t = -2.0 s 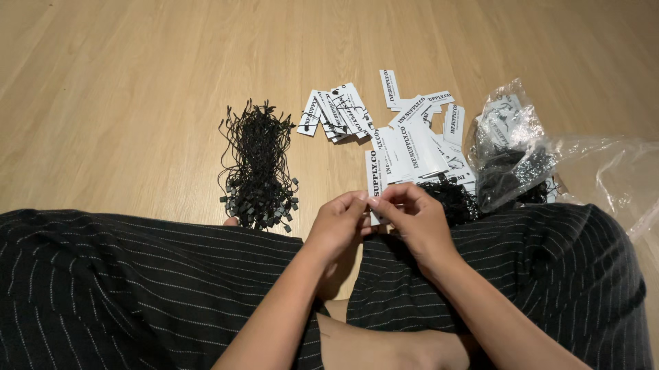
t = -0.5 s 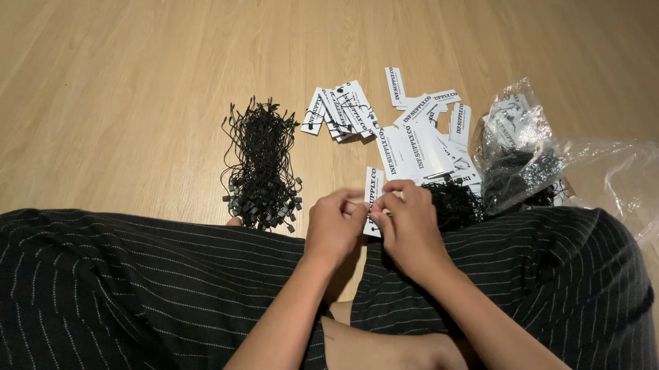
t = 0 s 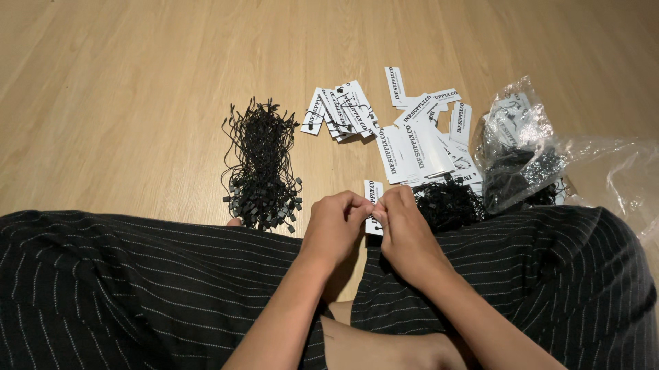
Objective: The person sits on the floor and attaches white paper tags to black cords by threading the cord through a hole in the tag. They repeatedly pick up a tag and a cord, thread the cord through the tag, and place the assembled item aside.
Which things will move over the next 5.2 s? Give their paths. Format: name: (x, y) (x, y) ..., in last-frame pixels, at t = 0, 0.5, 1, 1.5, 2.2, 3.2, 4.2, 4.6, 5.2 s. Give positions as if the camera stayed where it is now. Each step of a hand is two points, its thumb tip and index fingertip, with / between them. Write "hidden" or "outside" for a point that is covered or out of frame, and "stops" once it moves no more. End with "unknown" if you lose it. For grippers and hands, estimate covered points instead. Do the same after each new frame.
white paper tag: (374, 208) (373, 206) (371, 208) (372, 209) (375, 208) (371, 209) (365, 207) (359, 203) (360, 205)
left hand: (368, 209)/(371, 208) (364, 210)/(367, 207) (364, 213)/(369, 216) (363, 213)/(365, 226) (365, 209)/(365, 212) (363, 213)/(362, 225) (356, 210)/(344, 188) (361, 223)/(361, 200) (354, 221)/(358, 197)
right hand: (379, 210)/(382, 218) (377, 206)/(383, 213) (375, 209)/(380, 217) (374, 209)/(379, 217) (377, 207)/(379, 214) (374, 207)/(376, 215) (368, 217)/(363, 214) (367, 222)/(363, 222) (365, 223)/(364, 219)

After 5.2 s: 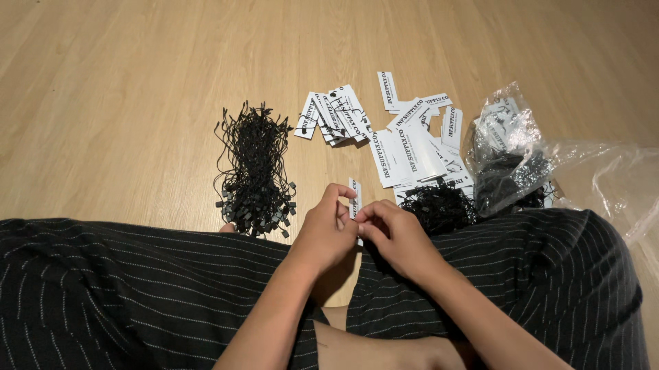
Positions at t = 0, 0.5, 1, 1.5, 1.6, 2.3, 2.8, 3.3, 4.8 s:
white paper tag: (355, 209) (370, 219) (367, 196) (351, 194) (355, 190) (344, 193) (340, 193) (332, 196) (349, 202)
black cord: hidden hidden (363, 213) (360, 214) (366, 208) (369, 194) (364, 194) (356, 192) (368, 187)
left hand: (349, 225)/(353, 201) (359, 225)/(364, 222) (356, 214)/(358, 203) (351, 202)/(353, 213) (360, 199)/(361, 203) (364, 198)/(352, 198) (357, 197)/(351, 202) (346, 206)/(342, 210) (383, 194)/(365, 201)
right hand: (360, 227)/(359, 223) (367, 217)/(367, 219) (365, 218)/(367, 212) (373, 207)/(374, 209) (377, 206)/(374, 205) (368, 214)/(362, 208) (363, 213)/(360, 218) (359, 212)/(356, 215) (376, 202)/(377, 198)

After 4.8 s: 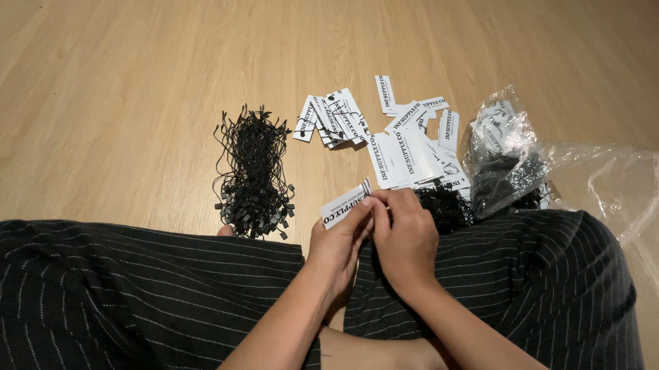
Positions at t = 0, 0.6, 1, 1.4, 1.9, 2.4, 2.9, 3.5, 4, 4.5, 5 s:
white paper tag: (347, 203) (342, 199) (338, 200) (338, 201) (348, 189) (362, 177) (357, 184) (358, 147) (347, 120) stops
black cord: (366, 189) (367, 192) (361, 192) (362, 190) (370, 177) (366, 168) (363, 160) (345, 127) (337, 106) stops
left hand: (380, 196)/(362, 202) (368, 206)/(364, 211) (365, 208)/(362, 208) (363, 197)/(364, 205) (365, 183)/(341, 176) (362, 154)/(358, 148) (364, 149)/(367, 145) (333, 122)/(321, 141) (380, 228)/(363, 223) (362, 209)/(362, 215) (371, 219)/(379, 210)
right hand: (374, 203)/(375, 200) (375, 203)/(367, 204) (364, 201)/(367, 204) (365, 204)/(374, 204) (367, 189)/(362, 198) (366, 151)/(361, 150) (372, 151)/(371, 156) (374, 147)/(370, 160) (378, 207)/(382, 199) (385, 215)/(389, 219) (374, 228)/(367, 215)

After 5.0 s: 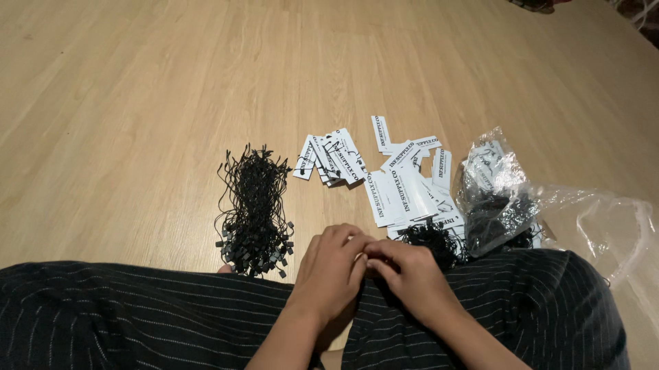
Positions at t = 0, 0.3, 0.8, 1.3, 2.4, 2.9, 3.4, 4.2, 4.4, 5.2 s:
black cord: hidden hidden hidden hidden (371, 235) (331, 210) (340, 227) hidden hidden (357, 252)
white paper tag: (378, 198) (378, 198) (378, 198) (378, 198) (378, 198) (378, 198) (378, 198) (378, 198) (373, 202) (356, 206)
tangled bunch of black cords: (430, 246) (432, 247) (432, 246) (434, 245) (431, 247) (414, 253) (435, 249) stops
left hand: (366, 257)/(374, 247) (375, 254)/(368, 256) (368, 250)/(360, 250) (370, 247)/(367, 248) (366, 235)/(363, 237) (281, 210)/(284, 212) (320, 231)/(323, 241) (338, 250)/(340, 253) (338, 249)/(341, 251) (346, 238)/(345, 254)
right hand: (369, 265)/(363, 252) (376, 261)/(372, 241) (376, 258)/(365, 236) (377, 255)/(375, 241) (374, 254)/(368, 237) (399, 227)/(396, 230) (452, 207)/(439, 213) (388, 228)/(404, 208) (388, 229)/(402, 217) (426, 220)/(411, 229)

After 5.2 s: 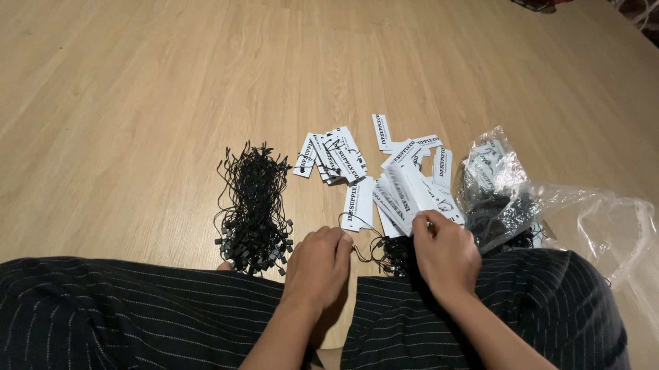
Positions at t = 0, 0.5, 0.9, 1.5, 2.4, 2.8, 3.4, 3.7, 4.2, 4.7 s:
white paper tag: (406, 196) (346, 222) (336, 227) (334, 227) (359, 248) (353, 247) (347, 261) (342, 229) (367, 241) (353, 247)
black cord: (356, 250) (362, 262) (362, 256) (361, 253) (370, 236) (368, 240) (363, 248) (366, 248) (371, 248) (375, 248)
left hand: (345, 236)/(345, 252) (350, 223)/(357, 227) (340, 228)/(339, 225) (340, 223)/(349, 233) (361, 243)/(369, 247) (363, 238)/(360, 252) (345, 231)/(352, 230) (313, 222)/(317, 225) (369, 256)/(366, 233) (367, 251)/(360, 228)
right hand: (426, 219)/(411, 228) (363, 254)/(355, 267) (373, 241)/(366, 241) (374, 240)/(370, 247) (371, 246)/(372, 249) (370, 248)/(370, 252) (362, 251)/(358, 255) (360, 252)/(358, 256) (377, 244)/(372, 250) (384, 236)/(383, 240)

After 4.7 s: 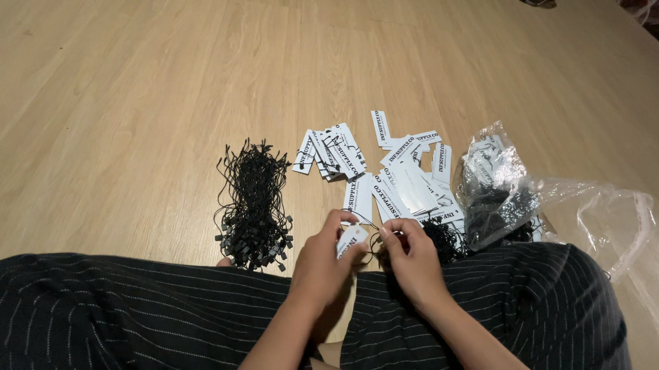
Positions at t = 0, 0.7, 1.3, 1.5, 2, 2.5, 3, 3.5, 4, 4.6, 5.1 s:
white paper tag: (351, 242) (361, 251) (363, 250) (362, 251) (364, 245) (332, 246) (351, 255) (343, 237) (361, 233) (360, 271) (340, 252)
black cord: (374, 244) (370, 244) hidden hidden hidden (368, 233) (362, 232) (348, 234) (335, 235) (342, 238) (336, 237)
left hand: (365, 246)/(358, 224) (361, 239)/(371, 246) (365, 238)/(375, 229) (365, 236)/(375, 223) (363, 245)/(371, 216) (330, 219)/(336, 219) (362, 232)/(364, 227) (354, 229)/(358, 236) (324, 218)/(337, 218) (353, 235)/(351, 249) (335, 225)/(328, 233)
right hand: (383, 231)/(382, 236) (371, 241)/(372, 242) (370, 238)/(376, 240) (371, 236)/(366, 233) (369, 239)/(363, 240) (412, 226)/(418, 235) (360, 244)/(357, 247) (359, 250)/(352, 242) (343, 262)/(344, 267) (362, 250)/(353, 240) (348, 260)/(346, 260)

